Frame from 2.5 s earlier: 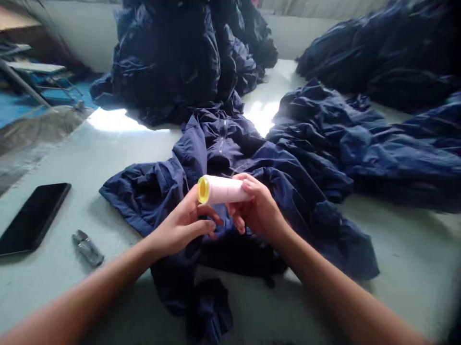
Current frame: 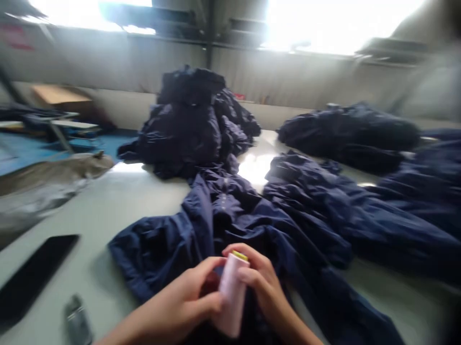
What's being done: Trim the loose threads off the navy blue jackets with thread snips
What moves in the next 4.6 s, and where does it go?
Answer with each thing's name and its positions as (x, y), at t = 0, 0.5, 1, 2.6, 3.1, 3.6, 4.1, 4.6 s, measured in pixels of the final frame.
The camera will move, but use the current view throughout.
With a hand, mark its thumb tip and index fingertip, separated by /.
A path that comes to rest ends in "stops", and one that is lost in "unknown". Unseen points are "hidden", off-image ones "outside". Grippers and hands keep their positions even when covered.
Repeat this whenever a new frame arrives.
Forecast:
pale pink thread spool: (232, 294) (71, 228) (53, 219) (85, 222) stops
metal thread snips: (77, 323) (77, 323) (77, 323) (286, 294) (308, 336) (276, 329) outside (303, 337)
navy blue zip jacket: (230, 264) (230, 264) (230, 264) (229, 271) (231, 256) (230, 264) (227, 253) (225, 259)
left hand: (228, 301)/(236, 271) (86, 238)/(85, 220) (90, 215)/(83, 197) outside/(235, 326) (278, 338)/outside outside outside (167, 336)/(176, 309)
right hand: (238, 276)/(227, 260) (80, 258)/(77, 220) (94, 251)/(89, 222) (274, 288)/(276, 335) (305, 322)/outside (266, 324)/outside (274, 342)/outside (281, 327)/(274, 342)

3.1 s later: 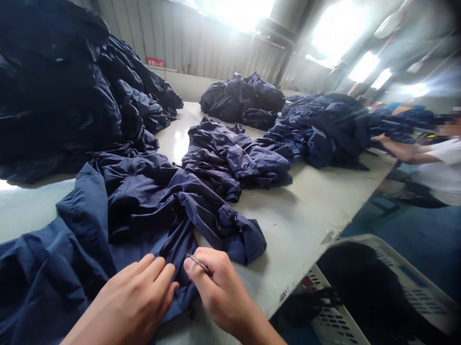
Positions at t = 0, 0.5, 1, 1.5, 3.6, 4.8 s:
metal thread snips: (202, 265) (173, 279) (184, 284) (193, 271) (145, 217) (157, 203)
navy blue zip jacket: (133, 240) (127, 252) (124, 244) (122, 251) (145, 260) (133, 267)
left hand: (171, 285)/(169, 299) outside outside outside/(36, 344) unknown
right hand: (187, 260)/(199, 288) (148, 285)/(144, 318) (160, 293)/(150, 308) (174, 275)/(173, 290) (131, 219)/(149, 224) (127, 209)/(146, 218)

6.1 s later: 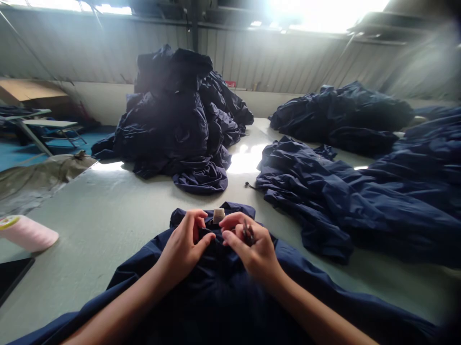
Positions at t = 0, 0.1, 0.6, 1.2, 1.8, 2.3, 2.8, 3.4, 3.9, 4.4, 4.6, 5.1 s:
metal thread snips: (249, 235) (240, 240) (243, 232) (245, 230) (251, 223) (253, 220) (248, 220) (247, 226) (244, 241) (255, 222) (230, 243) (232, 269)
navy blue zip jacket: (220, 297) (218, 301) (222, 310) (221, 313) (223, 314) (228, 318) (230, 317) (223, 317) (219, 312) (218, 320) (214, 317) (213, 308)
left hand: (209, 234)/(205, 219) (210, 239)/(210, 221) (218, 245)/(214, 222) (221, 249)/(216, 239) (209, 239)/(211, 227) (223, 261)/(220, 240) (220, 258)/(216, 252) (224, 255)/(218, 256) (219, 244)/(215, 241) (216, 241)/(212, 240) (213, 242)/(213, 240) (211, 244)/(213, 240)
right hand: (225, 231)/(243, 250) (217, 240)/(235, 256) (219, 239)/(230, 250) (221, 238)/(232, 250) (234, 225)/(231, 231) (235, 222)/(230, 227) (229, 225)/(242, 234) (223, 234)/(239, 248) (221, 244)/(243, 259) (249, 221)/(252, 245) (225, 245)/(235, 273) (221, 258)/(231, 297)

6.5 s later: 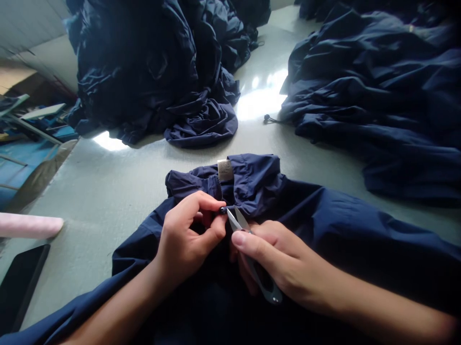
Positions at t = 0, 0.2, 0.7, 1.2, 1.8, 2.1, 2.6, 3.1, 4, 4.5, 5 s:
metal thread snips: (252, 253) (253, 251) (252, 249) (254, 248) (257, 250) (257, 251) (261, 229) (265, 207) (251, 214) (246, 218) (248, 219)
navy blue zip jacket: (227, 292) (228, 293) (227, 291) (227, 290) (227, 290) (227, 291) (227, 291) (234, 290) (239, 283) (233, 280) (230, 276)
left hand: (223, 215)/(224, 211) (224, 214)/(225, 211) (224, 216)/(227, 215) (221, 212)/(228, 207) (223, 213)/(226, 210) (223, 214)/(226, 211) (226, 220)/(232, 219) (227, 217)/(233, 218) (231, 218)/(230, 220) (234, 221)/(227, 225) (233, 220)/(227, 225)
right hand: (229, 230)/(251, 289) (230, 230)/(252, 290) (233, 230)/(246, 287) (234, 226)/(252, 284) (234, 230)/(253, 282) (233, 229)/(247, 278) (246, 204)/(257, 257) (235, 219)/(237, 216) (237, 216)/(241, 223) (237, 220)/(244, 235) (237, 219)/(244, 236)

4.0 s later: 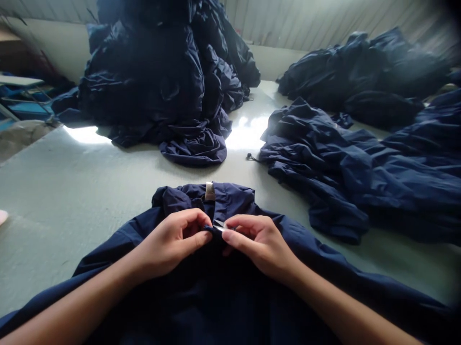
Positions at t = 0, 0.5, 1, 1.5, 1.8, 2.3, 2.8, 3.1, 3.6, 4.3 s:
metal thread snips: (230, 230) (225, 234) (227, 235) (226, 234) (224, 237) (225, 234) (225, 235) (224, 236) (223, 235) (242, 231)
navy blue zip jacket: (212, 292) (208, 290) (205, 286) (207, 295) (205, 298) (206, 306) (206, 306) (208, 305) (208, 303) (213, 298)
right hand: (220, 230)/(221, 238) (218, 235)/(221, 250) (219, 234)/(221, 250) (218, 236)/(221, 249) (219, 239)/(221, 251) (221, 236)/(221, 249) (220, 236)/(220, 249) (219, 239)/(222, 252) (219, 238)/(223, 254) (220, 236)/(223, 227)

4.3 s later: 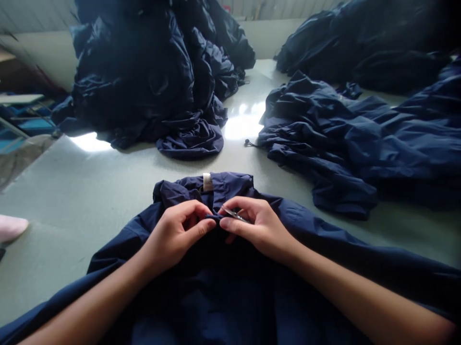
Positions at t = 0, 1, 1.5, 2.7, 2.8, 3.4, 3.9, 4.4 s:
metal thread snips: (239, 218) (249, 198) (257, 198) (247, 227) (241, 230) (229, 233) (227, 231) (231, 229)
navy blue zip jacket: (215, 283) (226, 272) (232, 281) (218, 264) (217, 264) (214, 272) (215, 281) (219, 287)
left hand: (216, 220)/(211, 220) (205, 231)/(219, 219) (211, 224)/(214, 215) (208, 218)/(204, 221) (206, 219)/(204, 222) (206, 218)/(206, 222) (206, 217)/(206, 223) (213, 219)/(208, 219)
right hand: (217, 224)/(221, 217) (234, 200)/(239, 215) (240, 221)/(253, 210) (238, 213)/(233, 234) (231, 223)/(232, 249) (217, 234)/(229, 265) (216, 231)/(228, 261) (223, 229)/(233, 254)

